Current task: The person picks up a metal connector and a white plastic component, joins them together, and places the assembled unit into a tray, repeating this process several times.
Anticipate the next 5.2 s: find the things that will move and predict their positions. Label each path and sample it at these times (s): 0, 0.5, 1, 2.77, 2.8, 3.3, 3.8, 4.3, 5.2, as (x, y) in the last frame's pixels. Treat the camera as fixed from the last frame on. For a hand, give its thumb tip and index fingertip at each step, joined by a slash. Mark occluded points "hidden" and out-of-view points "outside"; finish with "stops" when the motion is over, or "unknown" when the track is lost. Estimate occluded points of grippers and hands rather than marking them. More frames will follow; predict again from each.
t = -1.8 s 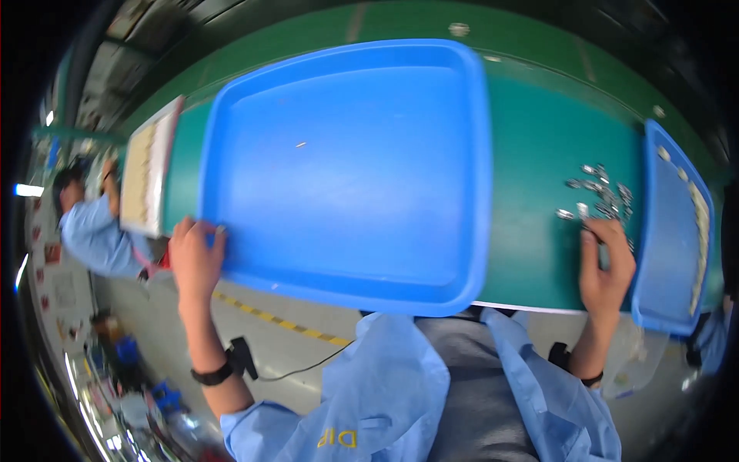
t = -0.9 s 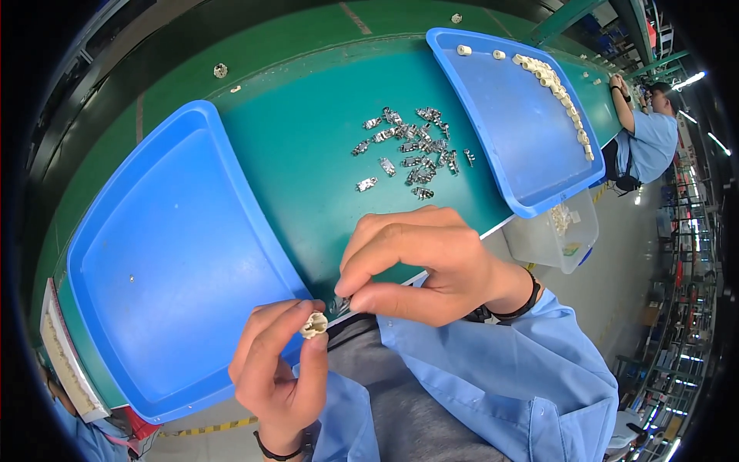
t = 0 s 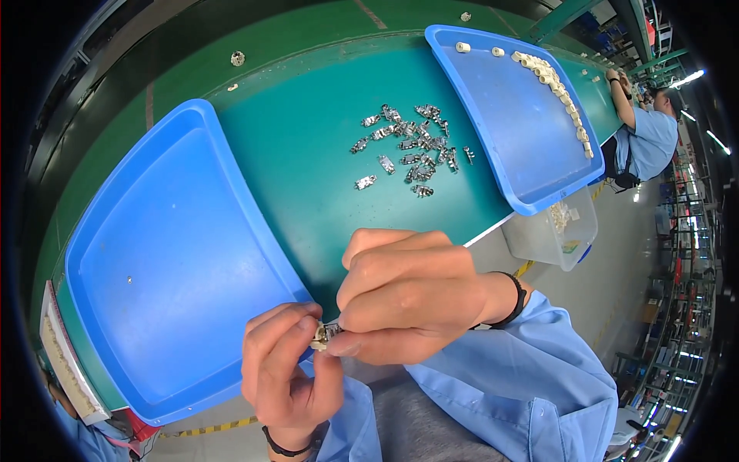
white plastic component: (320, 337) (326, 346) (341, 361) (355, 361) (355, 359) (328, 326) (248, 228) (232, 64) (283, 52)
small metal connector: (330, 330) (339, 342) (358, 358) (365, 361) (364, 359) (329, 330) hidden hidden hidden
left hand: (322, 336)/(307, 316) (323, 348)/(314, 321) (334, 353)/(330, 337) (369, 371)/(348, 337) (366, 369)/(347, 335) (320, 323)/(310, 304) (241, 253)/(234, 213) (224, 76)/(224, 69) (107, 357)/(93, 348)
right hand: (324, 346)/(343, 322) (335, 348)/(358, 333) (353, 366)/(378, 347) (361, 366)/(383, 349) (361, 363)/(382, 347) (392, 231)/(394, 202) (421, 181)/(424, 176) (419, 181)/(419, 171) (435, 181)/(436, 174)

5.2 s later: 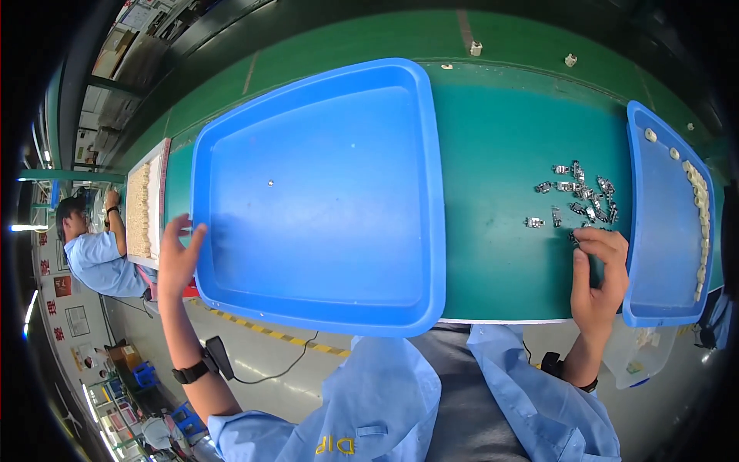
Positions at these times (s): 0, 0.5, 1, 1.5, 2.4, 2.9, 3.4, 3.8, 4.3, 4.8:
large empty blue tray: (320, 199) (320, 199) (320, 199) (320, 199) (334, 203) (151, 234) (60, 219) (44, 210) (56, 221) (59, 198)
left hand: (198, 225)/(188, 211) (200, 213)/(192, 205) (228, 196)/(222, 187) (223, 236)/(213, 220) (338, 196)/(341, 195) (260, 207)/(261, 197) (118, 214)/(119, 211) (72, 207)/(77, 204) (97, 186)/(102, 177) (109, 192)/(115, 181)
right hand: (579, 251)/(584, 247) (564, 249)/(572, 233) (545, 274)/(563, 246) (513, 276)/(526, 235) (500, 257)/(502, 243) (395, 337)/(397, 304) (80, 266)/(81, 272) (49, 249)/(42, 253) (60, 235)/(50, 245) (63, 210)/(58, 214)

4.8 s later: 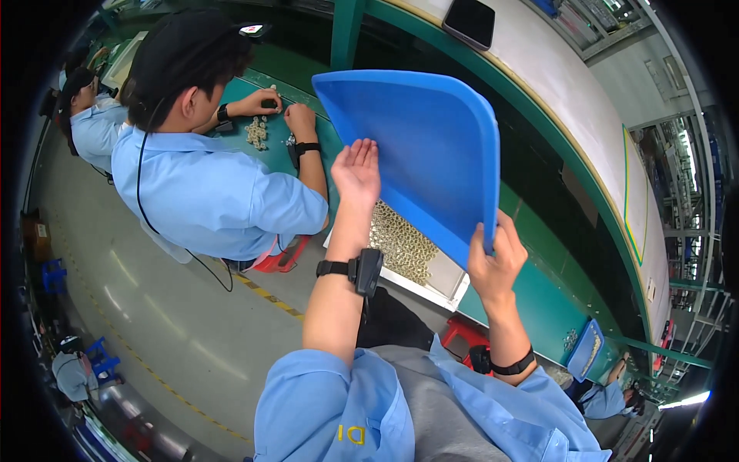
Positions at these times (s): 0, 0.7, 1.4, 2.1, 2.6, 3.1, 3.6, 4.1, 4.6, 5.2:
large empty blue tray: (421, 156) (518, 281) (556, 358) (545, 381) (504, 418) (495, 394) (373, 206) (329, 180) (382, 202) (382, 202)
white tray of plastic components: (406, 248) (406, 248) (422, 234) (428, 234) (428, 235) (431, 241) (483, 266) stops
left hand: (344, 146)/(357, 140) (326, 150)/(330, 149) (342, 243)/(327, 229) (354, 191)/(344, 182) (364, 201)/(359, 186) (386, 207)/(378, 192) (246, 232)/(253, 238) (241, 276)/(244, 283) (415, 291)/(410, 300) (496, 358)/(496, 350)
right hand: (478, 234)/(486, 241) (526, 386)/(528, 387) (548, 422)/(551, 419) (533, 437)/(534, 435) outside outside (418, 271)/(422, 263) (367, 234)/(374, 231) (521, 344)/(521, 341) (547, 327)/(549, 326)

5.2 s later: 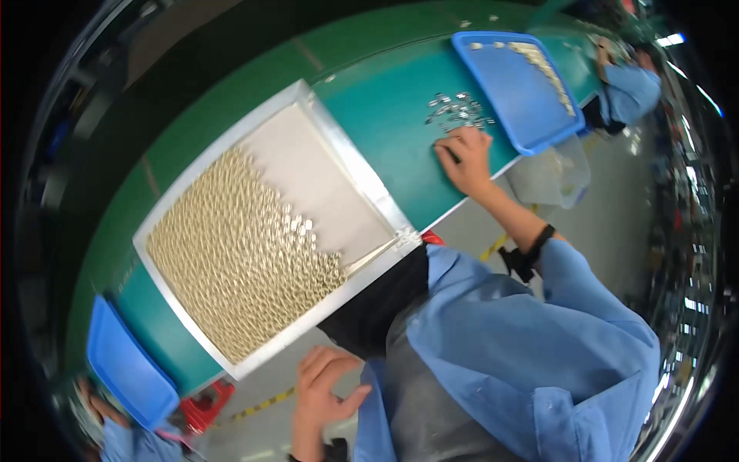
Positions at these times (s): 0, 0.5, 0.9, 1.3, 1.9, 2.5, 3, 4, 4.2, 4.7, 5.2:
white plastic component: hidden hidden (355, 263) (406, 250) (451, 188) (474, 209) (477, 224) (504, 224) (504, 219) (488, 225) (449, 236)
small metal connector: hidden hidden hidden hidden (465, 173) (497, 191) (493, 214) (500, 227) (500, 222) (486, 227) (442, 239)
left hand: (361, 374)/(347, 358) (367, 306)/(365, 303) (342, 269)/(334, 259) (388, 258)/(387, 251) (443, 198)/(438, 177) (467, 221)/(456, 197) (472, 235)/(465, 213) (496, 242)/(483, 221) (497, 238)/(481, 216) (483, 244)/(469, 219) (440, 255)/(434, 225)
right hand: (439, 150)/(439, 145) (447, 157)/(443, 153) (453, 161)/(447, 157) (452, 166)/(449, 157) (469, 176)/(467, 168) (502, 193)/(504, 187) (505, 216)/(502, 212) (516, 220)/(514, 215) (514, 220)/(513, 212) (497, 230)/(493, 220) (489, 278)/(488, 277)

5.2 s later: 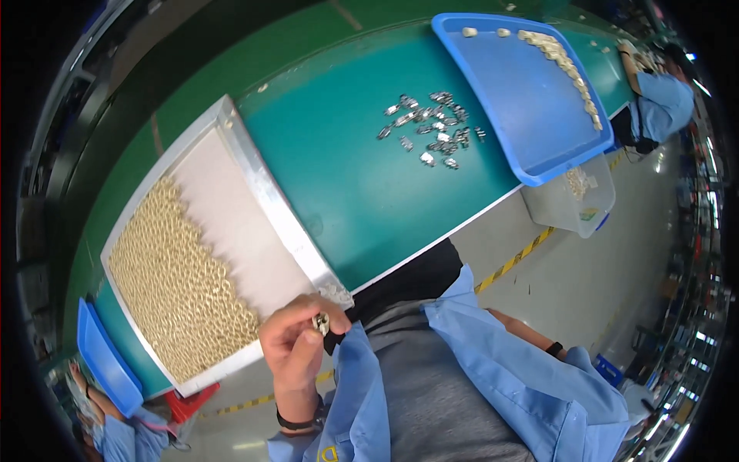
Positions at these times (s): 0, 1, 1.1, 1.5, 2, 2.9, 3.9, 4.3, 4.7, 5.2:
white plastic component: (321, 325) (286, 48) (298, 19) (298, 28) (365, 5) stops
white plastic component: hidden hidden hidden hidden hidden hidden (338, 299) (354, 294) (360, 294) (338, 244)
small metal connector: hidden hidden hidden hidden hidden hidden (394, 295) (365, 309) (364, 298) (337, 245)
left hand: (313, 343)/(313, 301) (261, 87)/(259, 74) (273, 48)/(271, 41) (278, 48)/(274, 34) (181, 231)/(170, 208) (219, 304)/(214, 305) (343, 302)/(320, 279) (344, 302)/(330, 278) (344, 296)/(339, 276) (332, 252)/(322, 235)
right hand: (478, 316)/(479, 312) (464, 272)/(462, 271) (455, 286)/(452, 285) (448, 211)/(444, 200) (408, 152)/(412, 148) (397, 209)/(395, 199) (400, 306)/(409, 275) (377, 315)/(388, 292) (378, 302)/(392, 284) (372, 251)/(362, 223)

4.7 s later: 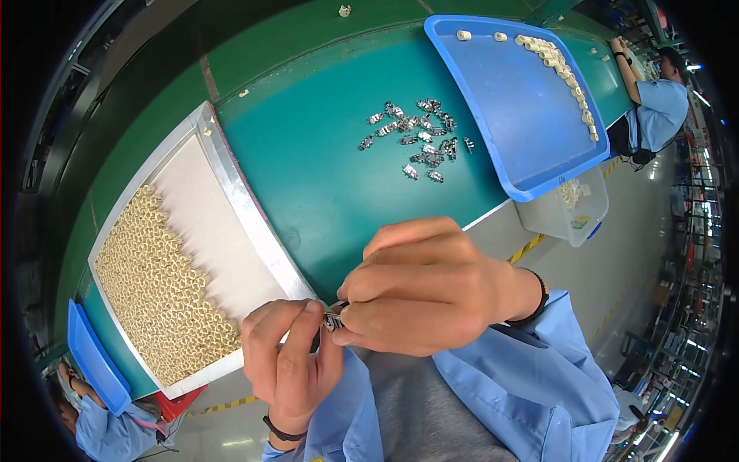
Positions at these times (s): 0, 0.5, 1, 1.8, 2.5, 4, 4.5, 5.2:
white plastic component: (329, 319) (313, 263) (280, 30) outside stops
small metal connector: (334, 323) (312, 262) (278, 31) hidden hidden hidden hidden hidden
white plastic component: hidden hidden hidden hidden hidden (343, 302) (345, 292) (260, 72)
small metal connector: hidden hidden hidden hidden (396, 195) (353, 306) (290, 162) (261, 73)
left hand: (318, 314)/(309, 300) (308, 269)/(297, 253) (279, 38)/(272, 35) (138, 263)/(133, 253) (224, 292)/(217, 279) (346, 306)/(333, 292) (348, 300)/(337, 291) (264, 81)/(259, 72)
right hand: (348, 327)/(362, 311) (347, 269)/(336, 243) (410, 179)/(407, 160) (417, 175)/(410, 172) (405, 202)/(402, 192) (378, 309)/(367, 306) (374, 311)/(357, 302) (382, 159)/(370, 140)

